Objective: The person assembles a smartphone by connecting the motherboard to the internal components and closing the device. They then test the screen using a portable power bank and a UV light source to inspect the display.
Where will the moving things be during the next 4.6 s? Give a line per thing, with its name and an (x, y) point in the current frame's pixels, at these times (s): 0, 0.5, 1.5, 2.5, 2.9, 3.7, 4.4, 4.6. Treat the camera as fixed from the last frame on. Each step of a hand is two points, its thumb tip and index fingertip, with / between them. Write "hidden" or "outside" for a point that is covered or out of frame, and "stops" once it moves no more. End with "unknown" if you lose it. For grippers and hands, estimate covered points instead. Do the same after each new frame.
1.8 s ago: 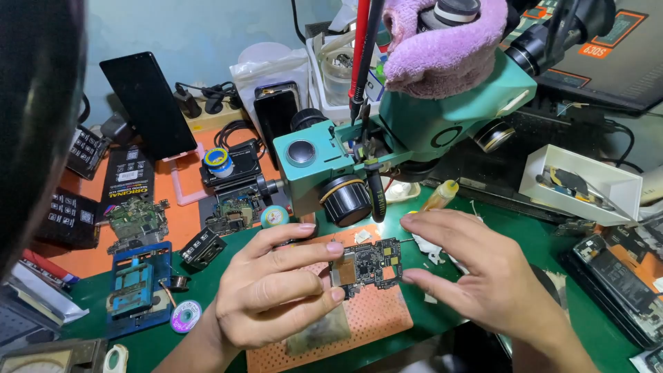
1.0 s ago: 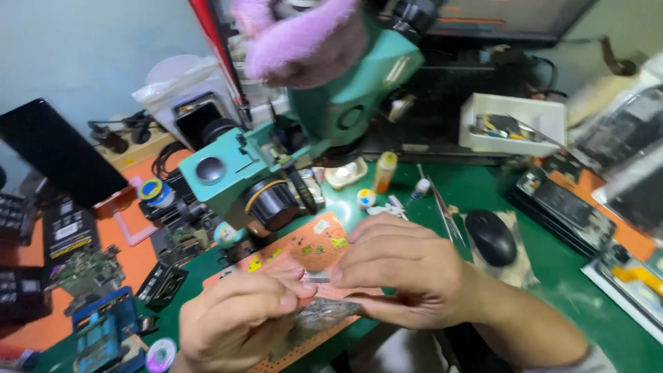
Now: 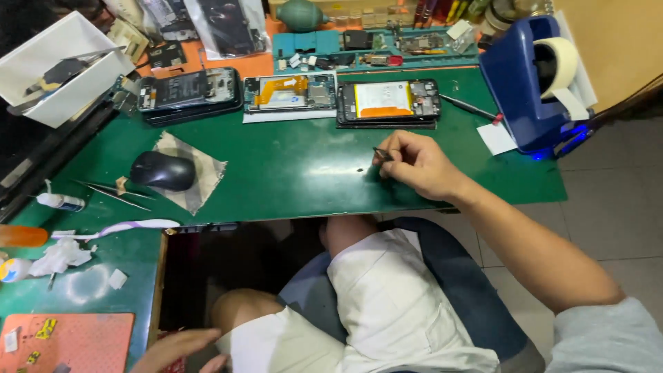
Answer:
phone motherboard: (382, 155) (355, 156) (349, 175) (349, 175) (349, 175) (347, 177) (448, 72) (428, 82)
black smartphone with exposed battery: (388, 100) (388, 100) (392, 105) (376, 95) (364, 92) (367, 56) (374, 104) (379, 111)
left hand: (226, 367)/(214, 344) (329, 123)/(323, 103) (360, 113)/(352, 75) (375, 72)/(369, 27) (363, 63)/(356, 28) (354, 37)/(334, 25) (386, 62)/(382, 48) (392, 72)/(389, 57)
right hand: (383, 167)/(400, 164) (371, 163)/(378, 152) (424, 91)/(428, 56) (426, 79)/(426, 28) (415, 66)/(417, 30) (355, 162)/(355, 139) (456, 42)/(469, 30) (439, 62)/(443, 57)

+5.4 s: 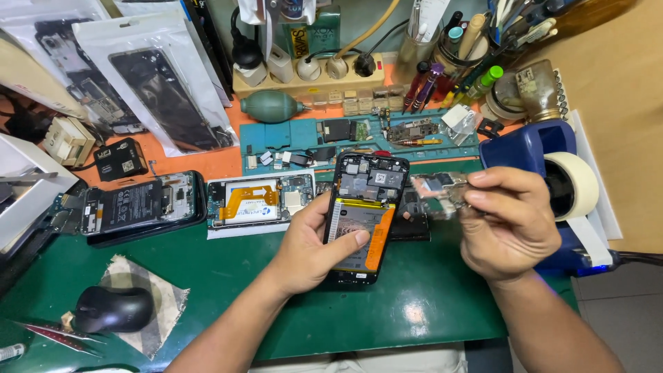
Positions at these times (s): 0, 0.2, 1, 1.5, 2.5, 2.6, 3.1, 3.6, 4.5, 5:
phone motherboard: (443, 194) (435, 198) (420, 202) (442, 193) (396, 220) (408, 197) (382, 196) (382, 203) (378, 201) (345, 185)
black smartphone with exposed battery: (364, 220) (362, 221) (363, 222) (366, 222) (368, 225) (371, 226) (371, 234) (368, 240) (376, 245) (353, 230)
left hand: (366, 236)/(368, 202) (365, 237)/(367, 202) (365, 236)/(367, 203) (364, 235)/(368, 202) (368, 229)/(373, 211) (369, 231)/(374, 215) (370, 227)/(377, 204) (360, 213)/(375, 206) (363, 221)/(376, 209) (346, 227)/(361, 193)
right hand: (464, 206)/(475, 197) (461, 208)/(470, 197) (436, 213)/(447, 206) (459, 200)/(471, 187) (431, 228)/(438, 223) (439, 205)/(454, 194) (415, 197)/(418, 192) (410, 194)/(413, 189) (402, 205)/(396, 195) (376, 239)/(373, 209)

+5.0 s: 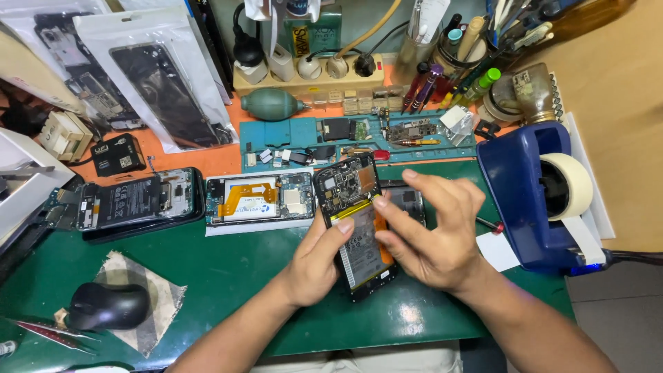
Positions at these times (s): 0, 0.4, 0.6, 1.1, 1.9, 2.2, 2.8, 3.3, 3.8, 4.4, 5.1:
phone motherboard: (347, 182) (343, 186) (342, 187) (346, 187) (330, 178) (334, 180) (338, 183) (325, 178) hidden hidden hidden
black smartphone with exposed battery: (357, 226) (353, 226) (352, 226) (353, 227) (343, 217) (345, 217) (347, 220) (347, 222) (316, 183) (318, 181) (312, 173)
braided charging cable with blue light: (588, 268) (588, 268) (588, 268) (588, 268) (588, 268) (588, 268) (588, 268) (588, 268) (619, 282) (576, 347) (560, 177)
left hand: (350, 223)/(366, 189) (351, 228)/(361, 186) (352, 228)/(360, 182) (355, 232)/(359, 182) (344, 227)/(345, 178) (348, 228)/(330, 167) (349, 233)/(354, 182) (340, 268)/(358, 183) (332, 215)/(325, 195) (321, 203)/(325, 186) (311, 188)/(317, 168)
right hand: (381, 235)/(378, 205) (368, 237)/(359, 205) (371, 239)/(358, 202) (369, 245)/(356, 203) (359, 271)/(354, 193) (359, 263)/(356, 193) (354, 259)/(356, 194) (501, 358)/(494, 358) (603, 286)/(611, 282) outside (445, 192)/(440, 182)

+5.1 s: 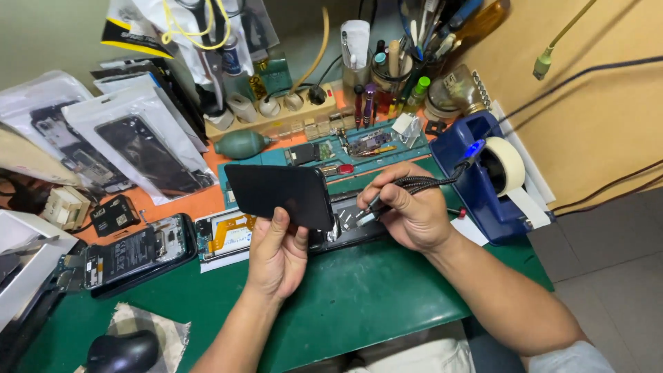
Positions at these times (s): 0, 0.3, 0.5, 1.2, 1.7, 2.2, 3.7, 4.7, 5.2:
black smartphone with exposed battery: (280, 196) (287, 198) (289, 198) (275, 200) (282, 200) (289, 200) (295, 201) stops
braided charging cable with blue light: (466, 159) (472, 168) (473, 176) (487, 204) (479, 207) (485, 214) (485, 206) stops
left hand: (281, 209)/(284, 191) (288, 212)/(291, 195) (291, 213)/(293, 196) (292, 215)/(284, 201) (302, 215)/(292, 201) (306, 216)/(298, 202) (315, 224)/(307, 208) stops
right hand: (382, 189)/(379, 182) (371, 198)/(375, 188) (367, 201)/(371, 185) (357, 185)/(363, 187) (352, 191)/(357, 191) (354, 196)/(356, 188) (355, 197)/(358, 191) stops

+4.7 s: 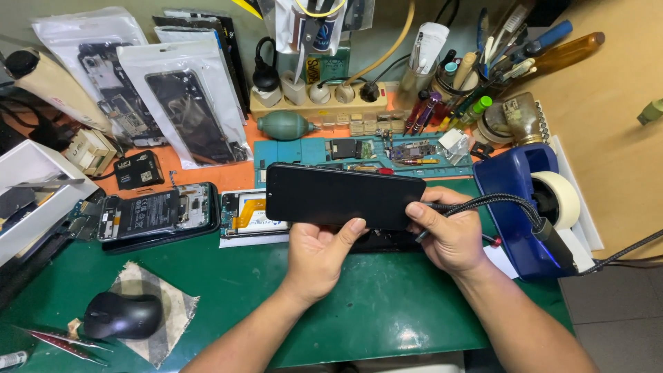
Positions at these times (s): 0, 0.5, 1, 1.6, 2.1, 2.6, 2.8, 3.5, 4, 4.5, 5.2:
left hand: (361, 225)/(356, 205) (361, 224)/(356, 205) (360, 225)/(354, 206) (360, 225)/(354, 206) (361, 225)/(356, 204) (358, 224)/(351, 205) (359, 225)/(352, 206) (362, 223)/(352, 198) (356, 231)/(351, 214) (353, 222)/(347, 207) (348, 221)/(341, 207)

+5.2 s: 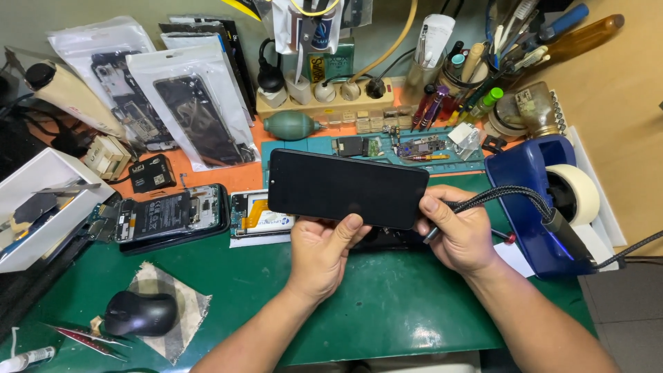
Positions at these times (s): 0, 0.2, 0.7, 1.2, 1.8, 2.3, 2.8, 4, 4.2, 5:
black smartphone with exposed battery: (347, 190) (348, 190) (352, 192) (355, 199) (362, 225) (370, 193) (371, 187) stops
braided charging cable with blue light: (564, 234) (562, 234) (563, 238) (562, 238) (562, 245) (581, 234) (578, 219) (592, 215) stops
left hand: (355, 220)/(347, 206) (358, 220)/(348, 205) (359, 220)/(351, 206) (359, 221)/(352, 210) (366, 230)/(357, 215) (331, 204)/(328, 187) (322, 192)/(323, 185) (339, 198)/(335, 186) (340, 199)/(337, 187) (333, 202)/(330, 191)
right hand: (422, 198)/(415, 201) (422, 195)/(415, 201) (423, 199)/(423, 209) (416, 215)/(422, 212) (409, 234)/(415, 214) (431, 204)/(433, 195) (427, 191)/(428, 185) (435, 184)/(437, 180) (435, 182)/(435, 176) (426, 188)/(429, 182)

